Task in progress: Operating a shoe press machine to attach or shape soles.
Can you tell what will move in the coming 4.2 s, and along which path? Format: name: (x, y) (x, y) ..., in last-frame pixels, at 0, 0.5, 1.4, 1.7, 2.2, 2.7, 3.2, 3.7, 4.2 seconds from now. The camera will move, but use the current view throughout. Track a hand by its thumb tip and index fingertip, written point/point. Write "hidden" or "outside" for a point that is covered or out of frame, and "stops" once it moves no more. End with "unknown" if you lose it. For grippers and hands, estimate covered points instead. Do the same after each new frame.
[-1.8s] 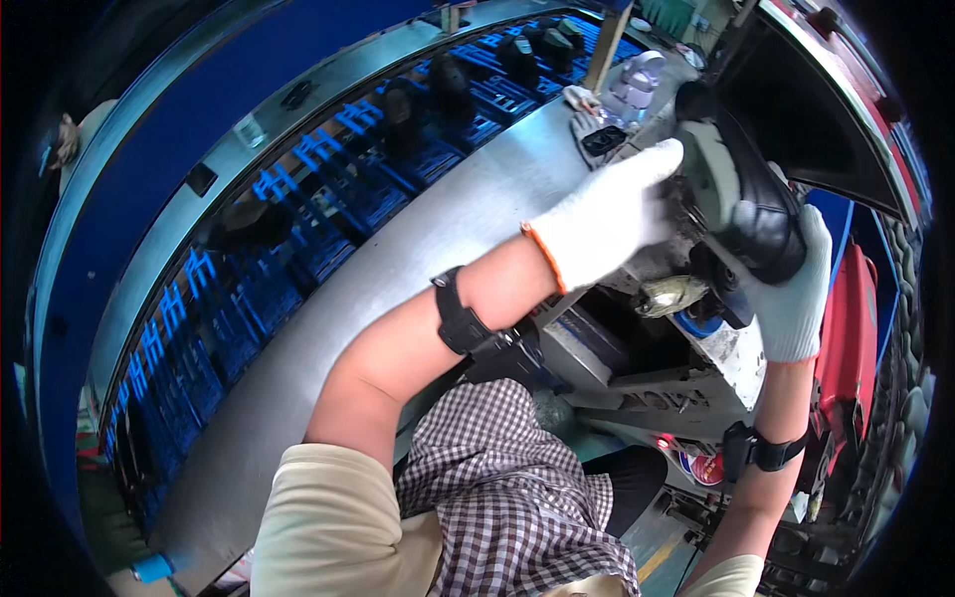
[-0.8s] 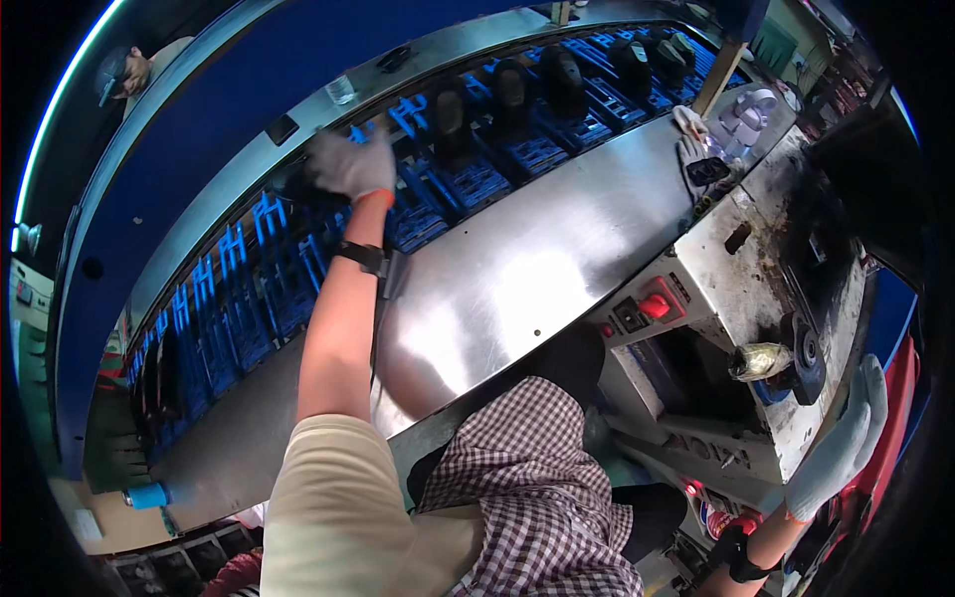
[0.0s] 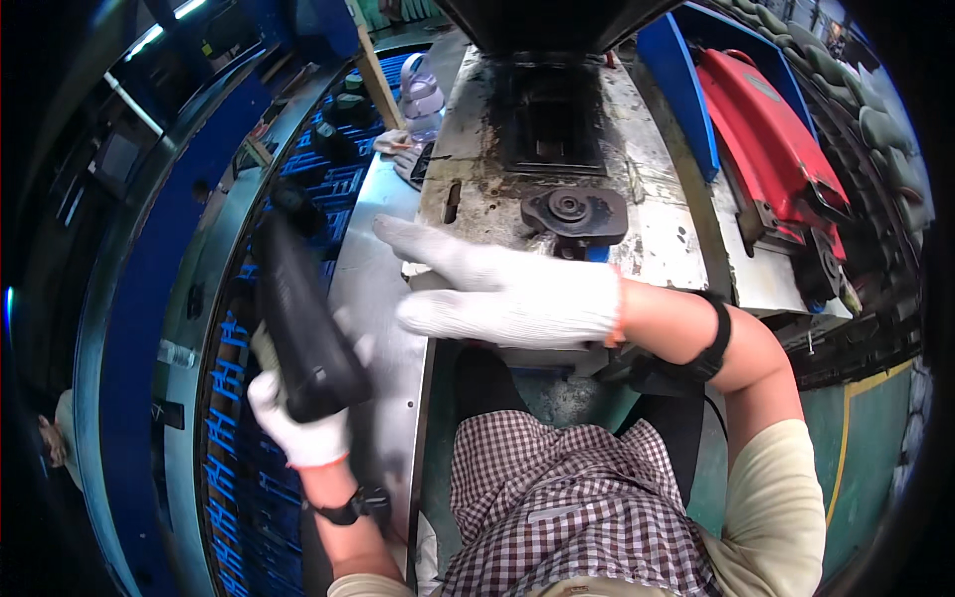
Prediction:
black shoe on green last: (306, 321) (566, 98) (579, 140) hidden hidden hidden hidden hidden hidden
red press lid with black handle: (545, 22) (545, 22) (563, 68) (561, 105) (569, 96) stops
cam lock lever with taped handle: (567, 224) (567, 224) (567, 224) (497, 274) (628, 250) stops
cam lock lever with taped handle: (845, 293) (845, 293) (845, 293) (845, 293) (845, 293) (831, 278) (823, 258) stops
left hand: (266, 375)/(294, 314) (463, 66)/(389, 5) (618, 7)/(571, 19) (599, 145)/(564, 162) (592, 144)/(564, 134) (544, 119)/(520, 114) (570, 125)/(530, 107) (581, 129)/(537, 112) (572, 122)/(531, 107)
right hand: (415, 314)/(394, 226) (537, 71)/(544, 64) (530, 332)/(493, 319) (514, 268)/(468, 256) (725, 273)/(698, 248) (828, 247)/(822, 253) (815, 227)/(812, 226) stops

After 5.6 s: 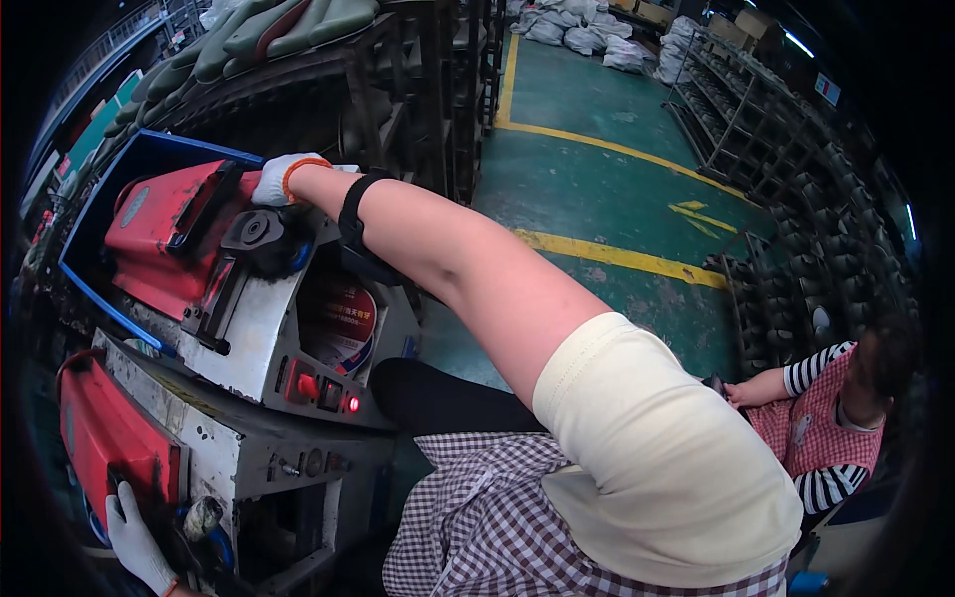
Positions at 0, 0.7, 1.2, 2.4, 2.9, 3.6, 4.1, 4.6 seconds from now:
red press lid with black handle: (176, 231) (176, 231) (176, 231) (176, 231) (176, 231) (176, 231) (185, 218) (123, 155)
cam lock lever with taped handle: hidden (282, 193) (273, 203) (287, 190) (326, 187) (326, 187) (279, 259) (283, 271)

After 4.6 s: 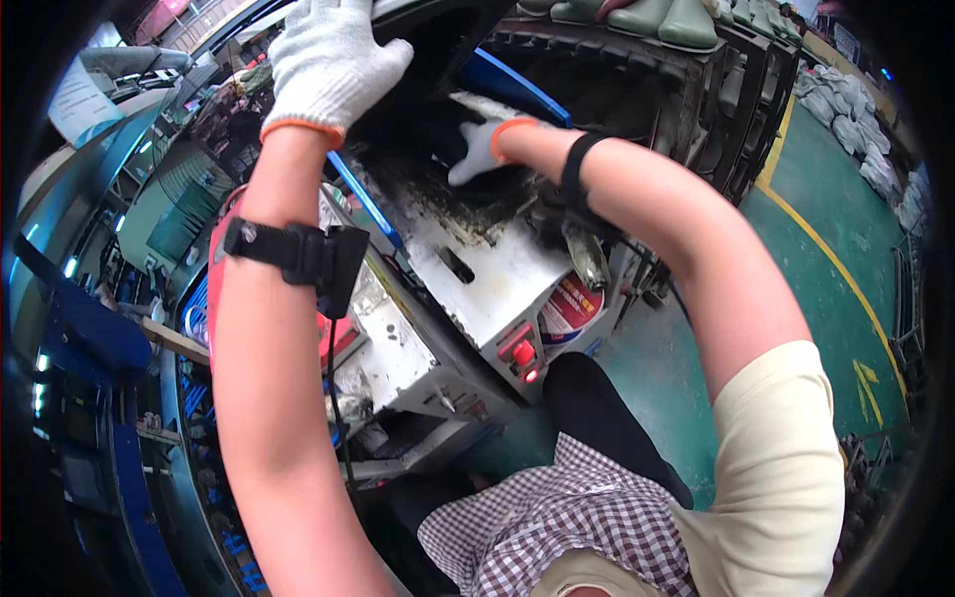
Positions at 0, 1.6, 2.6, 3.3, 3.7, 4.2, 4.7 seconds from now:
black shoe on green last: (452, 145) (259, 559) hidden hidden hidden hidden hidden
black shoe on green last: hidden outside outside (443, 167) (435, 144) (462, 146) (462, 146)
red press lid with black handle: (425, 37) hidden hidden (398, 47) (385, 34) (413, 30) (470, 120)
cam lock lever with taped handle: (586, 257) (586, 257) (586, 257) (586, 257) (586, 257) (586, 257) (590, 235)
left hand: (390, 44)/outside (251, 553)/(245, 565) outside (229, 205)/(225, 167) outside outside (523, 126)/(499, 130)
right hand: (452, 182)/(465, 127) (357, 366)/(331, 354) (332, 411)/(314, 393) (441, 149)/(437, 120) (452, 181)/(445, 132) (531, 232)/(507, 188) (583, 293)/(567, 276)

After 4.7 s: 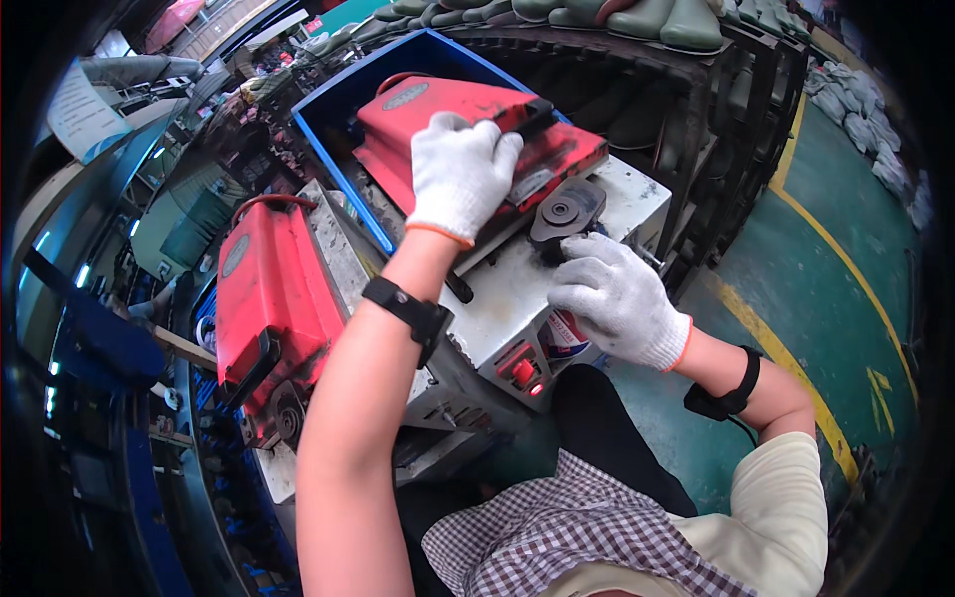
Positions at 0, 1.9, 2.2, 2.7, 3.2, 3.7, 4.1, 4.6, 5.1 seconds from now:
red press lid with black handle: (463, 134) (461, 57) (473, 127) (453, 140) (443, 146) stops
cam lock lever with taped handle: (582, 257) (579, 271) (585, 250) (605, 205) (627, 205) stops
left hand: (513, 141)/(489, 146) (410, 29)/outside (507, 120)/(492, 112) (527, 163)/(510, 165) (289, 343)/(275, 327) (302, 345)/(286, 351) (292, 350)/(276, 347) stops
right hand: (578, 315)/(559, 299) (501, 203)/(481, 153) (568, 321)/(546, 297) (610, 168)/(593, 140) (502, 164)/(512, 162) (488, 151)/(504, 156) (476, 155)/(494, 161) stops

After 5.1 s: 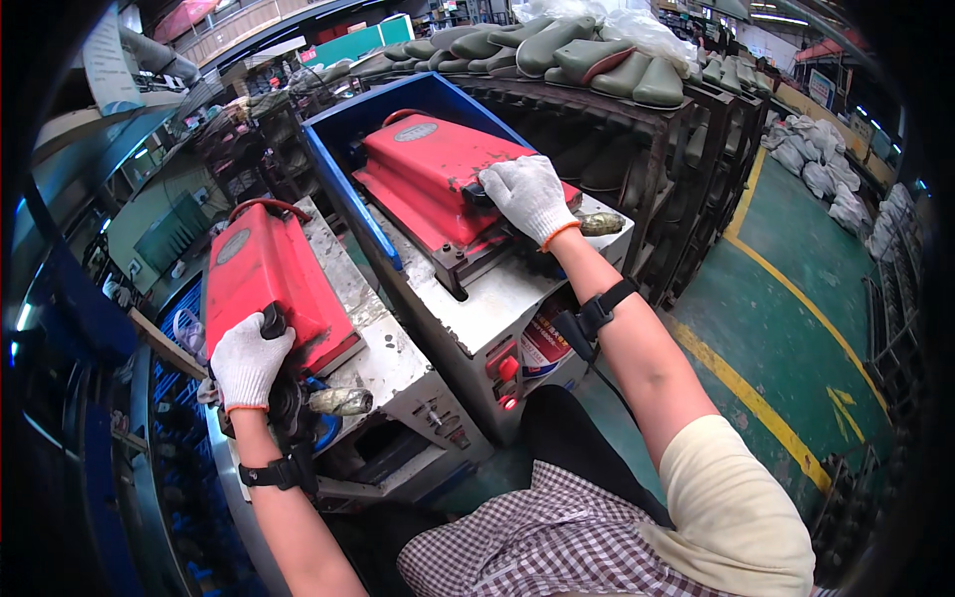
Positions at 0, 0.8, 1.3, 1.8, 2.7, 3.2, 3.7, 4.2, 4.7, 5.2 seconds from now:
black shoe on green last: hidden hidden hidden hidden hidden (257, 315) (176, 421) (214, 570) (205, 575) (205, 575)
red press lid with black handle: (272, 287) (272, 287) (272, 287) (272, 287) (247, 322) (148, 295) (101, 428) stops
left hand: (292, 331)/(267, 330) (301, 331)/(271, 333) (297, 314)/(274, 325) (290, 328)/(274, 339) (257, 309)/(250, 290) (177, 260)/(136, 217) (178, 436)/(197, 409) (203, 555)/(205, 556) (208, 593)/outside outside
right hand: (483, 177)/(494, 185) (485, 178)/(493, 184) (497, 166)/(503, 170) (497, 165)/(501, 167) (316, 534)/(295, 530) (262, 351)/(256, 288) (233, 390)/(216, 367) (254, 372)/(238, 334) (292, 333)/(273, 310) (287, 372)/(270, 351)

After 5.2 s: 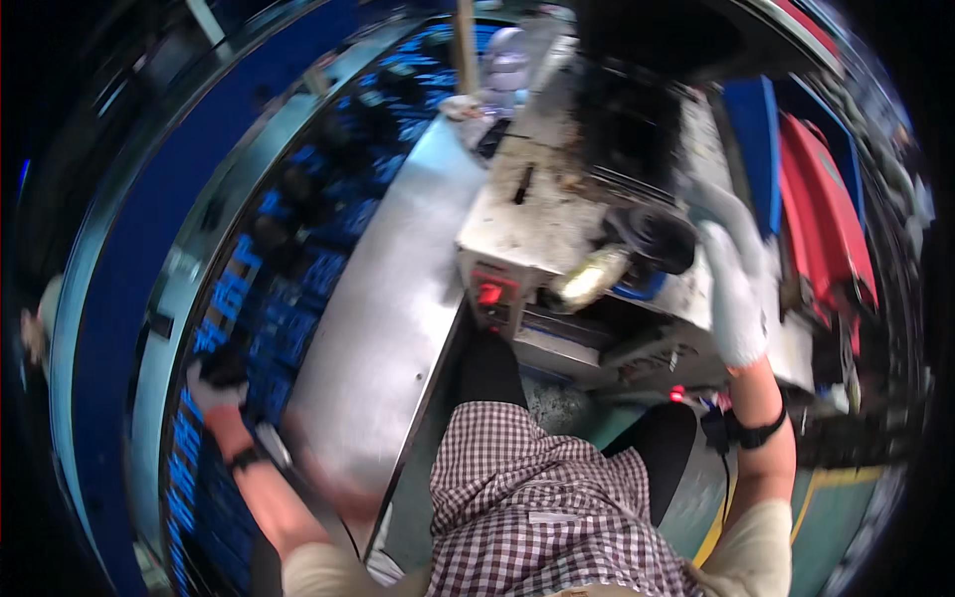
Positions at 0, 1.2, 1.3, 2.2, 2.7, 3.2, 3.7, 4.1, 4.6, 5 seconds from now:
black shoe on green last: hidden hidden hidden hidden hidden hidden hidden (816, 243) (849, 288) (771, 281)
black shoe on green last: (224, 366) (654, 121) (651, 113) hidden hidden hidden hidden hidden hidden hidden
red press lid with black handle: (701, 33) (683, 17) (675, 12) (647, 117) (656, 118) stops
red press lid with black handle: (824, 216) (824, 216) (824, 216) (824, 216) (824, 216) (824, 216) (854, 246) (901, 218) hidden (910, 215)
cam lock lever with taped handle: (594, 276) (594, 276) (594, 276) (600, 287) (704, 307) stops
right hand: (708, 228)/(696, 187) (621, 112)/(639, 110) (640, 118)/(653, 111) (610, 273)/(570, 256) (823, 358)/(825, 336) (845, 401)/(844, 394) (846, 390)/(849, 366) (809, 264)/(827, 232) (881, 289)/(851, 287) (830, 366)/(788, 310)

